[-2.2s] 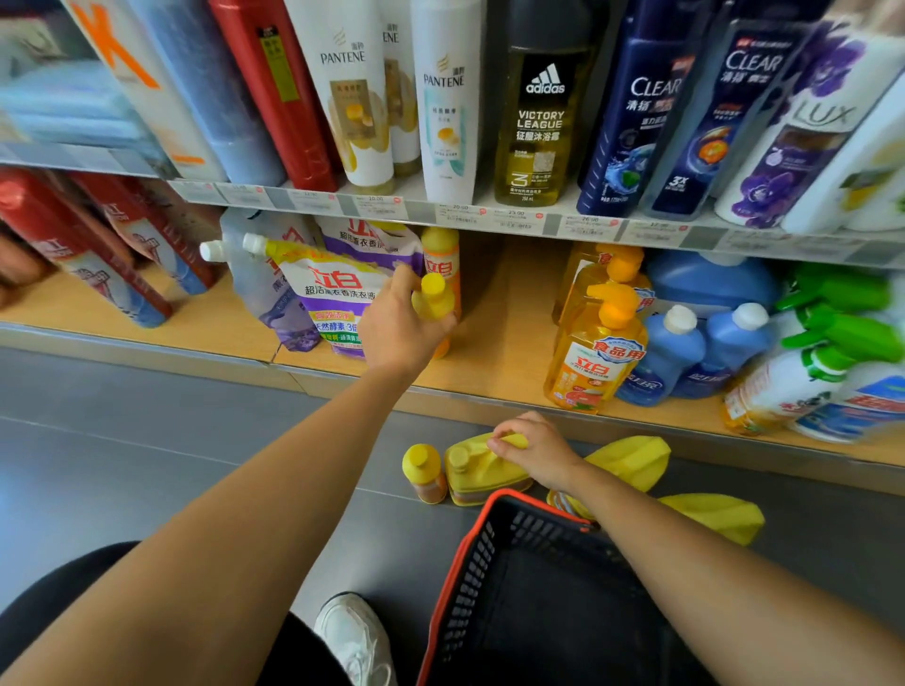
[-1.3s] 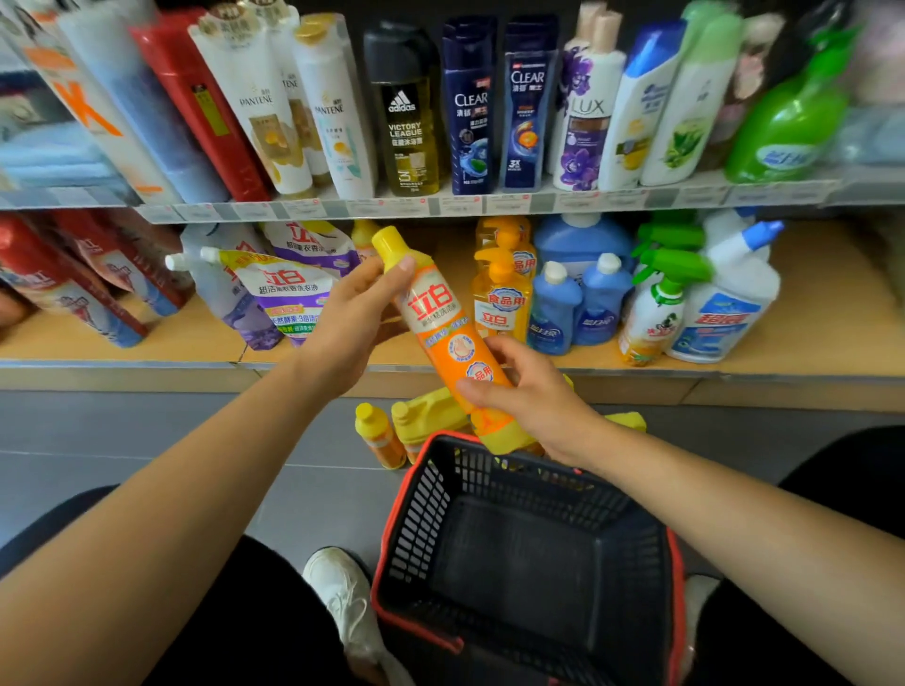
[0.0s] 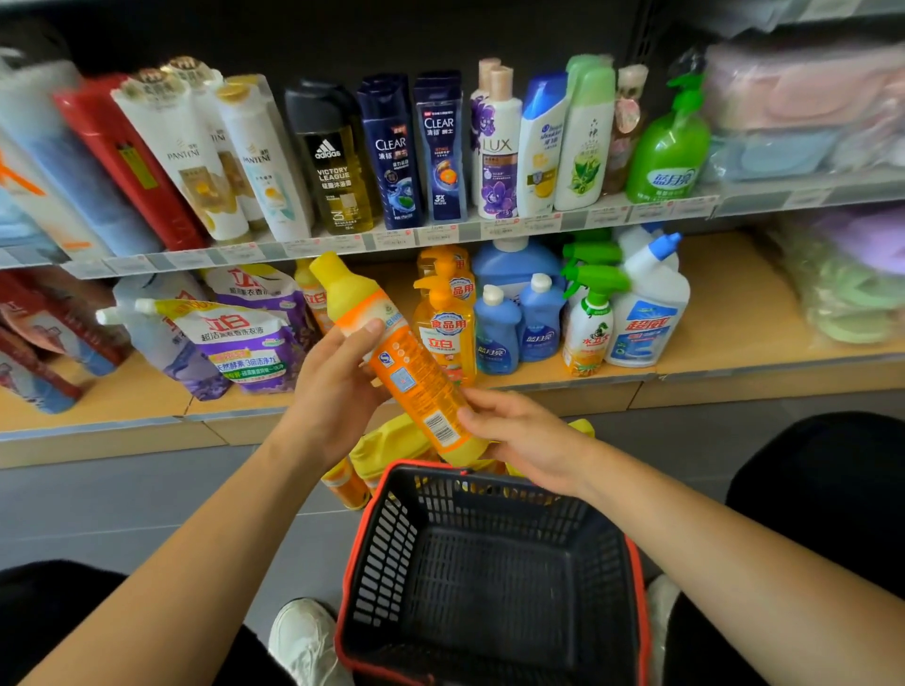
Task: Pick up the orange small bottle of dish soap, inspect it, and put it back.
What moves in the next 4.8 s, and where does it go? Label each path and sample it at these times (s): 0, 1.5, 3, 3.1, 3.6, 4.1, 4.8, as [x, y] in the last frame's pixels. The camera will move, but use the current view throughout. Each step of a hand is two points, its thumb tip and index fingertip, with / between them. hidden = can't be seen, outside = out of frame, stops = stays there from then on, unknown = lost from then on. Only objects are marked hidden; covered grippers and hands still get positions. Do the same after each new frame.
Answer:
small orange dish soap bottle: [403, 365] [444, 421] [439, 404] [421, 379] [404, 360] [476, 420] [476, 429]
left hand: [382, 322]/[396, 320] [490, 415]/[489, 377] [432, 347]/[442, 336] [404, 325]/[410, 318] [354, 324]/[357, 332] [422, 358]/[435, 366] [447, 404]/[453, 370]
right hand: [454, 415]/[435, 398] [507, 350]/[495, 311] [474, 384]/[474, 342] [465, 441]/[457, 385] [453, 436]/[460, 378] [436, 416]/[448, 354] [430, 420]/[437, 362]

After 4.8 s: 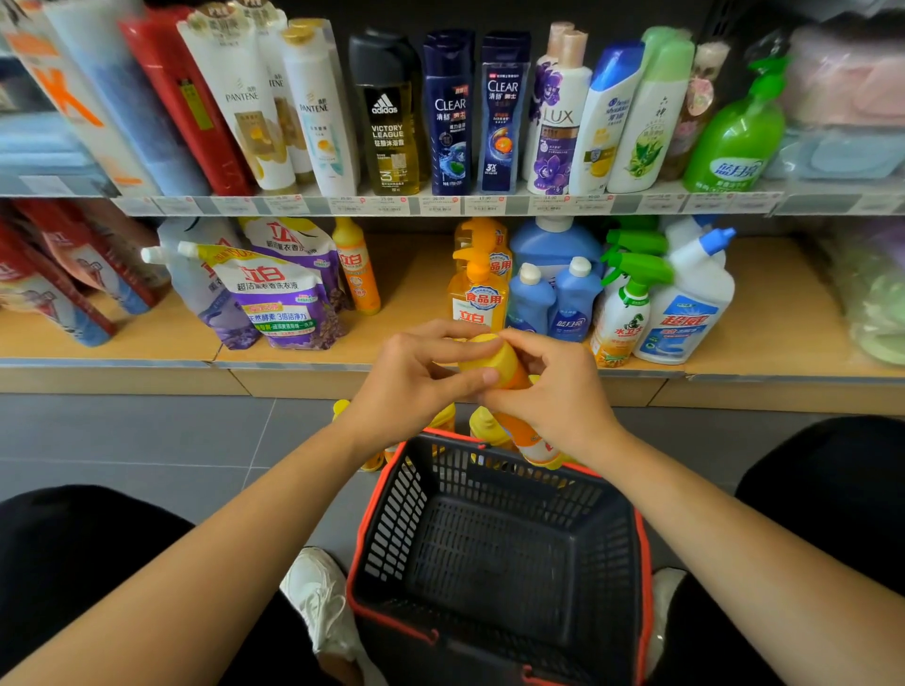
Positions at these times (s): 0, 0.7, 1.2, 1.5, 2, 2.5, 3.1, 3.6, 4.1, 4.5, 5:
small orange dish soap bottle: [512, 400] [496, 381] [454, 357] [431, 368] [465, 379] [468, 401] [460, 392] stops
small orange dish soap bottle: [356, 266] [356, 266] [356, 266] [356, 266] [356, 266] [356, 266] [356, 266] [347, 263] [337, 276] [353, 278] [410, 335]
purple and white detergent pouch with yellow top: [271, 296] [271, 296] [271, 296] [271, 296] [271, 296] [271, 296] [256, 284] [278, 299] [278, 301] [271, 298] [271, 298]
left hand: [487, 372]/[495, 340] [470, 423]/[481, 381] [417, 373]/[410, 350] [411, 367]/[396, 338] [465, 389]/[466, 355] [469, 401]/[476, 379] [329, 303]/[327, 266] [297, 312]/[302, 280] [299, 325]/[309, 287] [332, 261]/[333, 235] [378, 240]/[404, 222]
right hand: [468, 386]/[479, 331] [503, 341]/[519, 293] [511, 331]/[509, 325] [490, 372]/[486, 363] [504, 429]/[496, 394] [507, 431]/[498, 396] [425, 359]/[428, 348] [337, 266]/[374, 242] [331, 294]/[345, 270] [346, 300]/[350, 268] [403, 331]/[388, 321]

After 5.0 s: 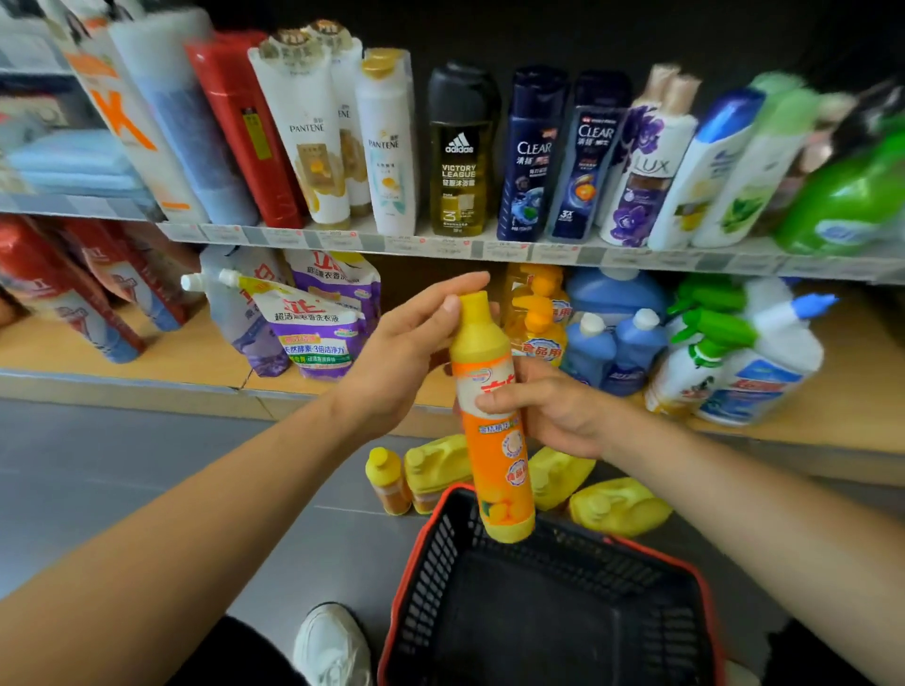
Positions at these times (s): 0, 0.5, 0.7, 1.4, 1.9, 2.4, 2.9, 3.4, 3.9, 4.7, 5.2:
small orange dish soap bottle: [492, 421] [613, 531] [625, 522] [619, 533] [609, 553] [611, 529] [608, 473] [598, 462] [595, 443] [622, 449] [597, 430]
left hand: [456, 302]/[483, 281] [545, 397]/[560, 368] [580, 440]/[574, 386] [558, 419]/[573, 389] [547, 408]/[566, 395] [540, 439]/[567, 408] [594, 555]/[567, 475] [620, 533]/[591, 461] [574, 476]/[569, 431] [621, 536]/[588, 425] [574, 470]/[550, 420]
right hand: [474, 405]/[452, 384] [596, 503]/[553, 462] [569, 506]/[571, 455] [590, 512]/[572, 471] [585, 525]/[562, 485] [573, 511]/[570, 453] [627, 442]/[608, 412] [625, 438]/[597, 417] [628, 446]/[624, 409] [638, 437]/[643, 394] [614, 457]/[634, 401]

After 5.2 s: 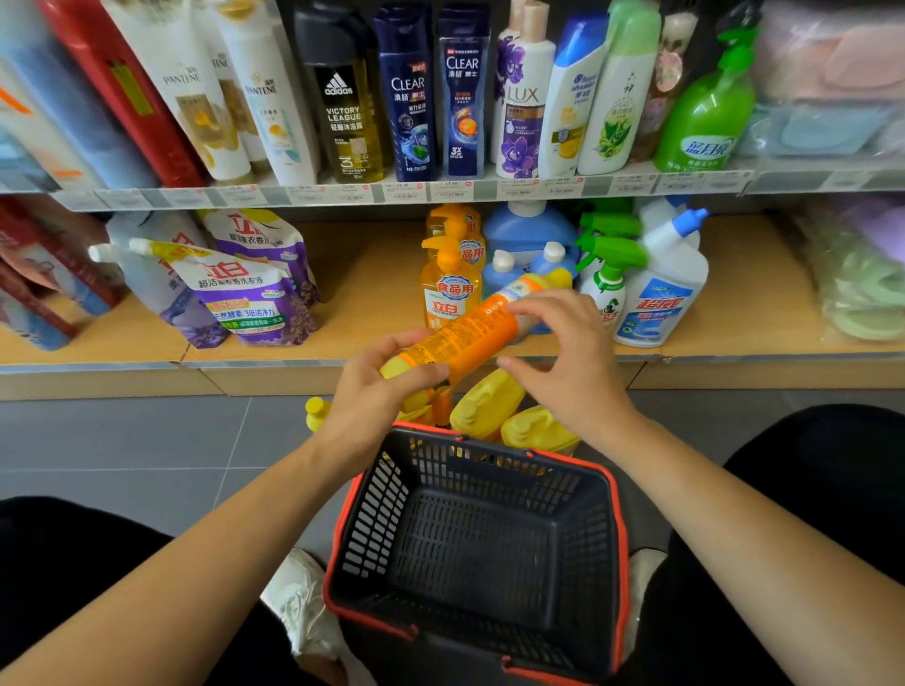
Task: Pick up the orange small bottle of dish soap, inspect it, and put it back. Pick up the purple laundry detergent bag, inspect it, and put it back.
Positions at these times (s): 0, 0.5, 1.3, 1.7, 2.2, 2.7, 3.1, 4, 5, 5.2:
small orange dish soap bottle: [474, 337] [484, 364] [464, 387] [468, 386] [493, 343] [404, 351] [334, 325] [372, 389] [362, 380] [362, 380]
left hand: [450, 371]/[436, 335] [445, 345]/[442, 295] [441, 360]/[429, 311] [412, 328]/[410, 322] [466, 433]/[465, 401] [391, 364]/[361, 349] [332, 307]/[302, 307] [380, 389]/[370, 369] [230, 264]/[229, 260] [229, 260]/[225, 269]
right hand: [497, 362]/[510, 310] [475, 398]/[481, 331] [446, 415]/[449, 345] [453, 405]/[460, 345] [497, 344]/[493, 320] [448, 369]/[449, 380] [466, 433]/[459, 395] [471, 434]/[459, 399] [351, 411]/[355, 349] [349, 411]/[354, 348]

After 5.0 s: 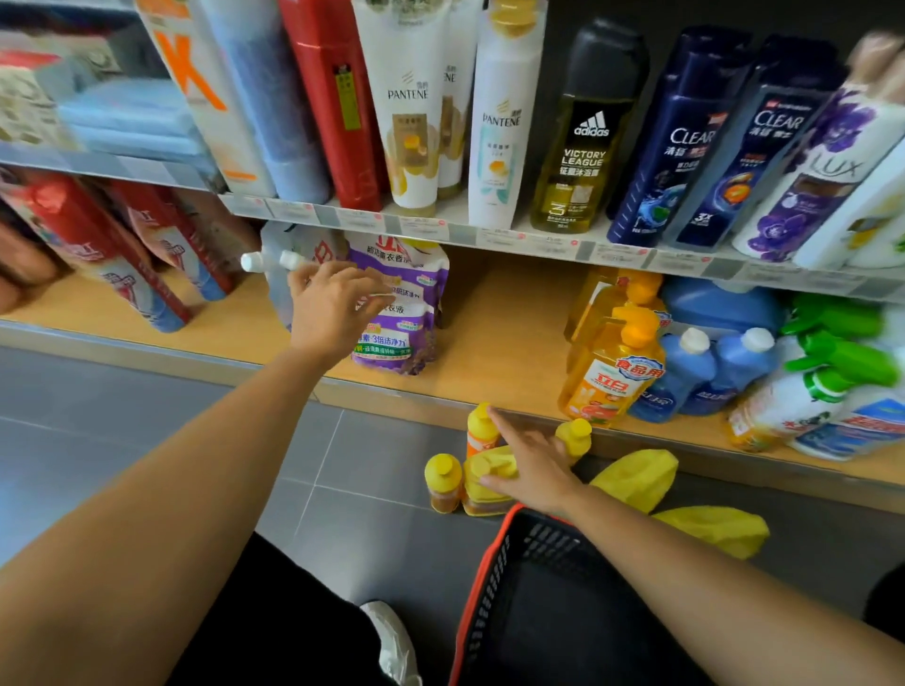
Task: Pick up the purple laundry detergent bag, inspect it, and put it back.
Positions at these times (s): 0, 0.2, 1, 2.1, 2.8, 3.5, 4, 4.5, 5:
purple and white detergent pouch with yellow top: [382, 318] [381, 328] [530, 408] outside outside outside outside [852, 685] [778, 621]
left hand: [386, 296]/[384, 289] [391, 295]/[380, 301] [557, 279]/[524, 301] [857, 460]/[869, 439] outside outside [860, 588]/[891, 526] [797, 567]/[761, 555] [821, 518]/[797, 520]
right hand: [480, 477]/[491, 404] [479, 477]/[491, 404] [584, 373]/[610, 323] outside [902, 562]/[899, 529] outside/[890, 546] [887, 542]/[880, 540] [883, 526]/[888, 495] [758, 586]/[774, 605]

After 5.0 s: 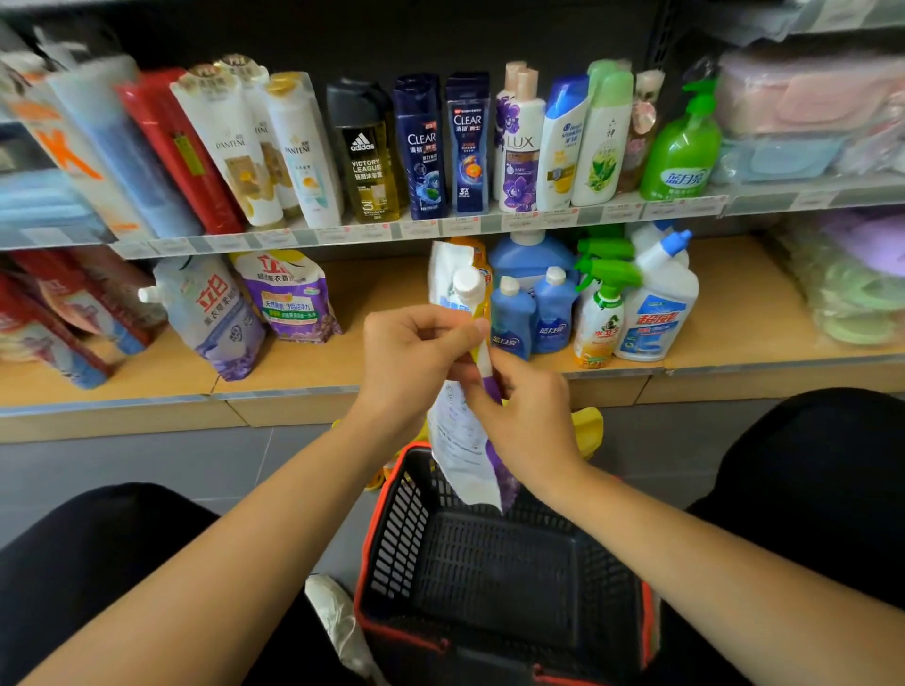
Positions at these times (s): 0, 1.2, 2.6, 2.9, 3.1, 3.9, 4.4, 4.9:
purple and white detergent pouch with yellow top: [467, 389] [449, 436] [357, 401] [352, 370] [377, 332] [375, 310] [382, 314] [345, 309]
left hand: [479, 324]/[476, 333] [468, 358]/[468, 355] [361, 289]/[355, 327] [313, 272]/[327, 301] [283, 261]/[308, 274] [317, 295]/[294, 296] [302, 306]/[289, 304] [267, 329]/[269, 315]
right hand: [457, 375]/[472, 385] [494, 357]/[483, 329] [410, 401]/[395, 352] [413, 363]/[396, 337] [401, 277]/[406, 294] [399, 291]/[409, 303] [399, 328]/[413, 322] [366, 340]/[378, 324]

